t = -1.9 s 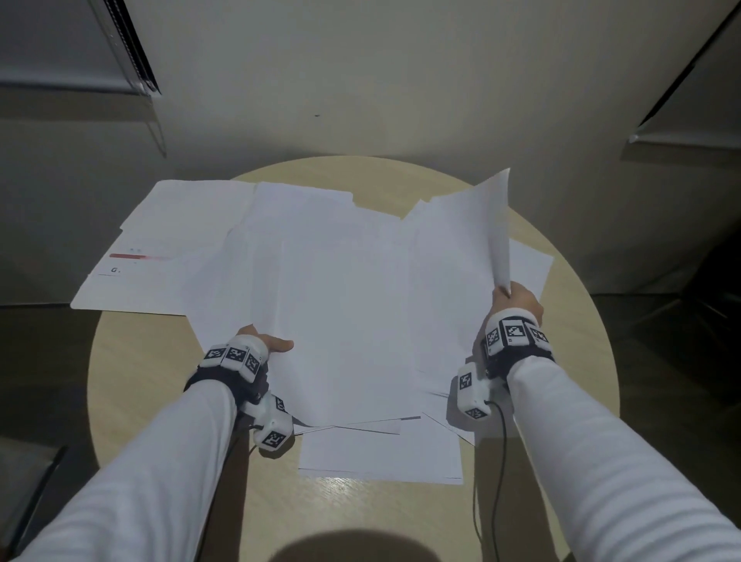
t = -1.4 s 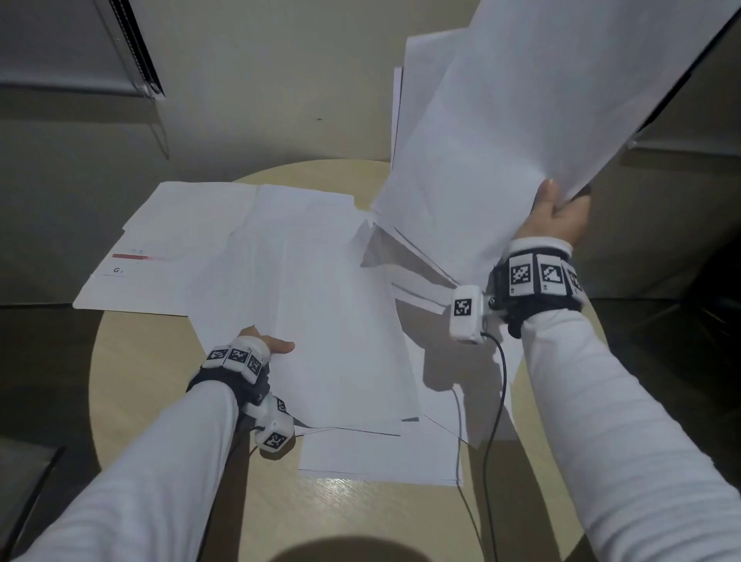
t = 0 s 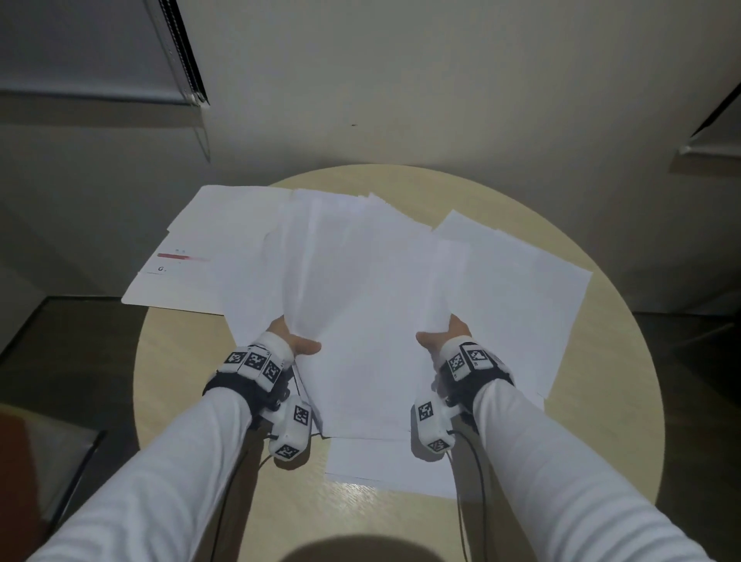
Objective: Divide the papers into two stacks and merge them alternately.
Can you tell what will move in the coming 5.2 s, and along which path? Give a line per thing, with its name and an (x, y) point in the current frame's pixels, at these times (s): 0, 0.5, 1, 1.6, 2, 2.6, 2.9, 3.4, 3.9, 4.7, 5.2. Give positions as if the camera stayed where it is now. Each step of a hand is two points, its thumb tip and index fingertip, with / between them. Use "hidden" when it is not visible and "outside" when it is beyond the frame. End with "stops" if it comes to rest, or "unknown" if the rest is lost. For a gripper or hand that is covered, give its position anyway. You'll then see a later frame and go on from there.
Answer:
stack of white papers: (365, 315) (393, 156) (391, 233) (379, 245) (369, 259) (367, 266) (370, 246) (382, 241) (385, 243) (393, 143) (382, 236)
left hand: (317, 352)/(310, 328) (333, 229)/(318, 236) (337, 272)/(316, 254) (332, 249)/(318, 225) (329, 244)/(319, 227) (328, 239)/(309, 225) (319, 243)/(314, 238) (326, 280)/(324, 255) (325, 277)/(311, 256) (334, 254)/(315, 221) (332, 320)/(313, 300)
right hand: (421, 334)/(432, 321) (446, 232)/(467, 235) (439, 295)/(448, 285) (438, 169)/(499, 134) (286, 220)/(283, 127) (320, 203)/(345, 101) (413, 199)/(530, 139) (417, 276)/(428, 271) (419, 280)/(433, 272) (428, 262)/(431, 250) (419, 320)/(423, 307)

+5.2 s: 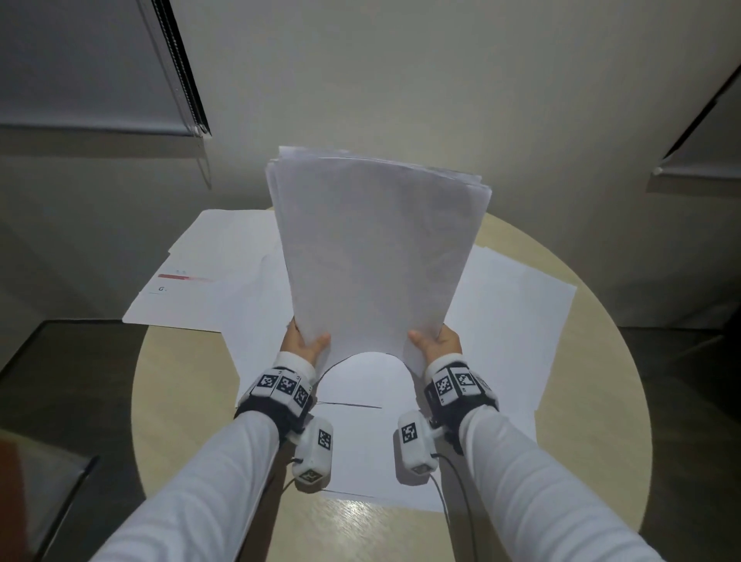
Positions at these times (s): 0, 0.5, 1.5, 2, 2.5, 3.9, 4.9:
stack of white papers: (374, 255) (379, 251) (372, 309) (360, 274) (383, 241) (382, 254) (385, 257)
left hand: (327, 336)/(309, 317) (325, 323)/(316, 298) (329, 310)/(327, 291) (311, 291)/(300, 273) (335, 270)/(315, 245) (305, 172)/(296, 194) (295, 162)/(312, 144)
right hand: (411, 334)/(415, 322) (418, 326)/(420, 315) (327, 252)/(307, 184) (405, 242)/(505, 205) (416, 283)/(432, 271) (422, 291)/(428, 287) (418, 290)/(426, 282)

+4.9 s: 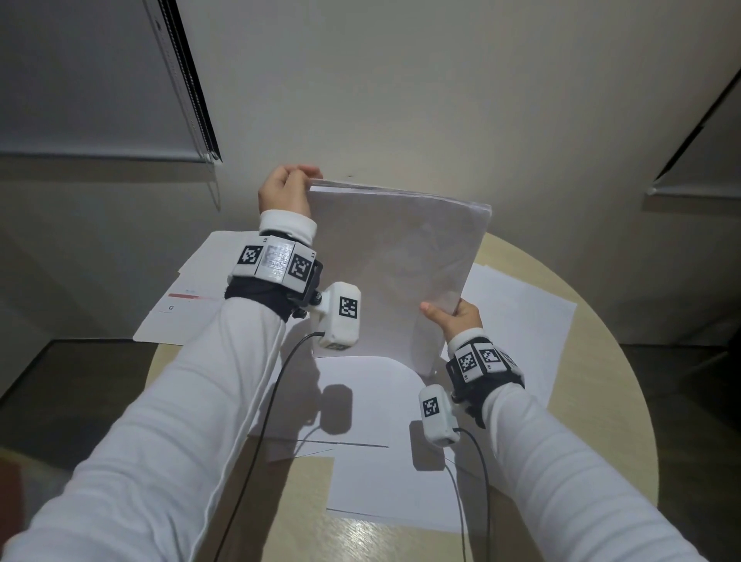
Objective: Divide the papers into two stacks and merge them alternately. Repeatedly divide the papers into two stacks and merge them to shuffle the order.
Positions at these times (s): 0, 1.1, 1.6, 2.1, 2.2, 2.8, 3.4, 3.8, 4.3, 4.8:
stack of white papers: (388, 276) (404, 270) (360, 274) (253, 321) (260, 325) (309, 331) (343, 363) (343, 358) (352, 362) (347, 358)
bunch of white sheets: hidden hidden hidden hidden hidden (425, 330) (493, 188) (376, 337) hidden hidden
left hand: (303, 189)/(319, 173) (347, 317)/(336, 315) (329, 339)/(316, 333) (228, 382)/(211, 380) (227, 386)/(211, 384) (270, 387)/(250, 381) (306, 404)/(294, 396) (289, 377)/(278, 382) (300, 369)/(282, 385) (301, 395)/(291, 385)
right hand: (420, 307)/(427, 300) (428, 310)/(432, 310) (407, 337)/(405, 332) (344, 390)/(388, 346) (347, 396)/(388, 340) (460, 355)/(469, 346) (475, 266)/(485, 272) (415, 368)/(421, 356) (406, 407)/(425, 367) (399, 375)/(418, 349)

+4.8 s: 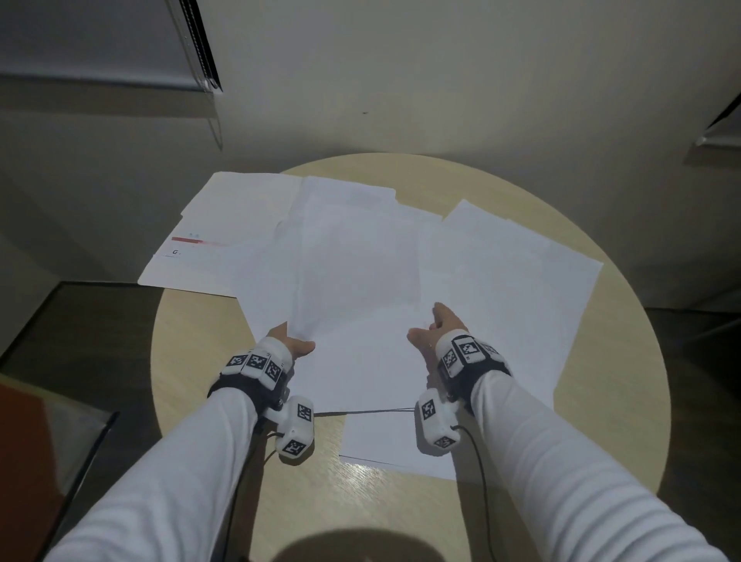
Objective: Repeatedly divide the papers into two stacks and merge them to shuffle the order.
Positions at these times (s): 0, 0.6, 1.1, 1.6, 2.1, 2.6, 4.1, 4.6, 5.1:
stack of white papers: (359, 311) (408, 118) (383, 225) (383, 228) (387, 217) (371, 232) (387, 226) (367, 294) (366, 296)
bunch of white sheets: hidden hidden hidden hidden hidden hidden hidden (514, 302) (499, 294)
left hand: (311, 345)/(301, 335) (331, 229)/(332, 208) (341, 284)/(317, 261) (344, 291)/(324, 266) (336, 279)/(325, 265) (334, 282)/(328, 274) (334, 286)/(333, 276) (309, 329)/(304, 331) (309, 335)/(306, 339)
right hand: (413, 329)/(433, 304) (444, 225)/(453, 221) (412, 292)/(432, 278) (411, 286)/(438, 265) (429, 274)/(440, 259) (382, 158)/(435, 37) (446, 290)/(445, 294) (504, 349)/(557, 346) (536, 336)/(538, 339)

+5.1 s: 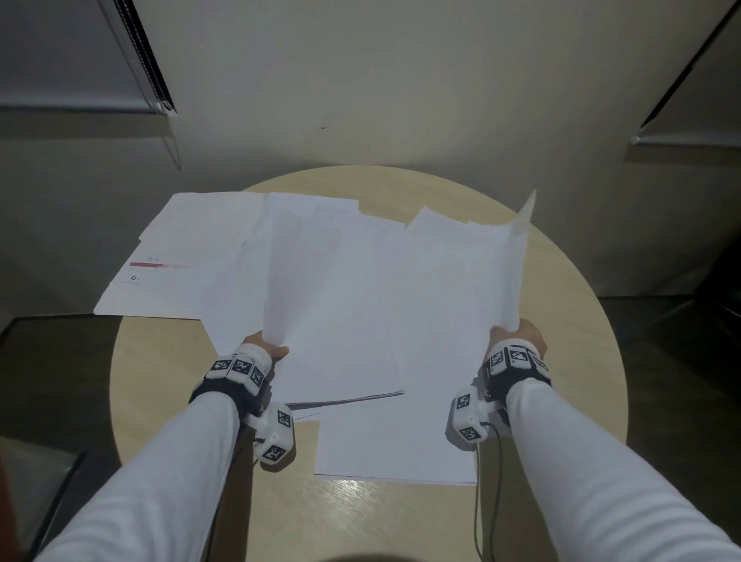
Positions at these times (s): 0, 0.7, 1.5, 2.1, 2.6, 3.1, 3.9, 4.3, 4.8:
stack of white papers: (333, 307) (336, 308) (334, 308) (301, 326) (325, 324) (336, 334) (350, 217) (346, 205) (344, 215)
bunch of white sheets: (463, 295) (463, 255) (453, 173) (382, 289) (372, 324) hidden hidden hidden hidden
left hand: (279, 351)/(276, 356) (281, 349)/(272, 351) (279, 349)/(269, 349) (285, 350)/(270, 346) (284, 349)/(269, 338) (283, 354)/(275, 339) (299, 257)/(278, 257) (297, 243)/(274, 230) (294, 253)/(272, 232)
right hand: (499, 332)/(501, 335) (498, 273)/(509, 281) (472, 205)/(477, 223) (437, 275)/(452, 283) (407, 340)/(426, 331) (396, 348)/(403, 334) (397, 246)/(423, 237) (391, 238)/(418, 213) (397, 248)/(409, 227)

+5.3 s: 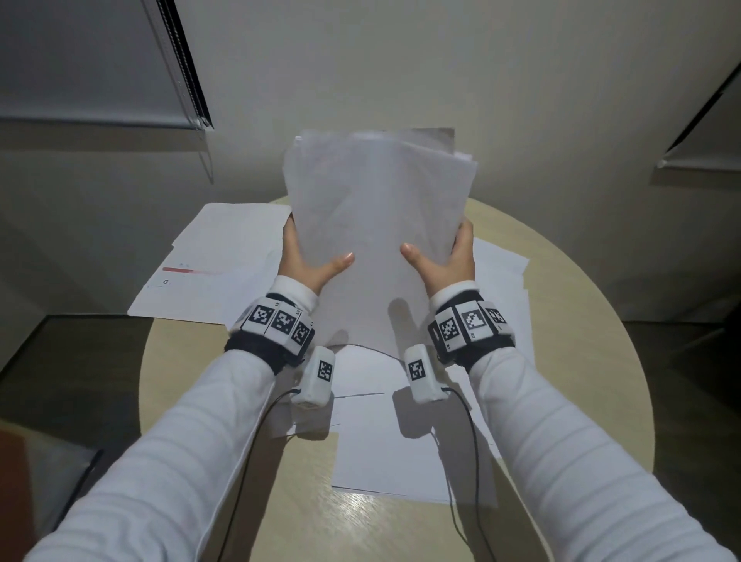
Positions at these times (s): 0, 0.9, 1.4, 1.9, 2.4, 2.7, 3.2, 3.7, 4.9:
stack of white papers: (376, 238) (372, 250) (371, 255) (364, 256) (371, 258) (376, 247) (377, 242) (346, 309) (355, 343)
bunch of white sheets: hidden hidden hidden hidden hidden hidden hidden (469, 343) (466, 363)
left hand: (352, 255)/(304, 215) (334, 298)/(312, 282) (328, 297)/(314, 288) (325, 305)/(323, 291) (326, 304)/(321, 285) (338, 298)/(322, 279) (339, 296)/(327, 278) (300, 331)/(298, 325) (295, 360)/(289, 363)
right hand: (405, 246)/(445, 217) (403, 309)/(415, 300) (420, 254)/(469, 213) (402, 212)/(427, 140) (400, 278)/(463, 237) (407, 276)/(426, 260) (407, 283)/(426, 265) (477, 331)/(512, 319) (504, 347)/(517, 341)

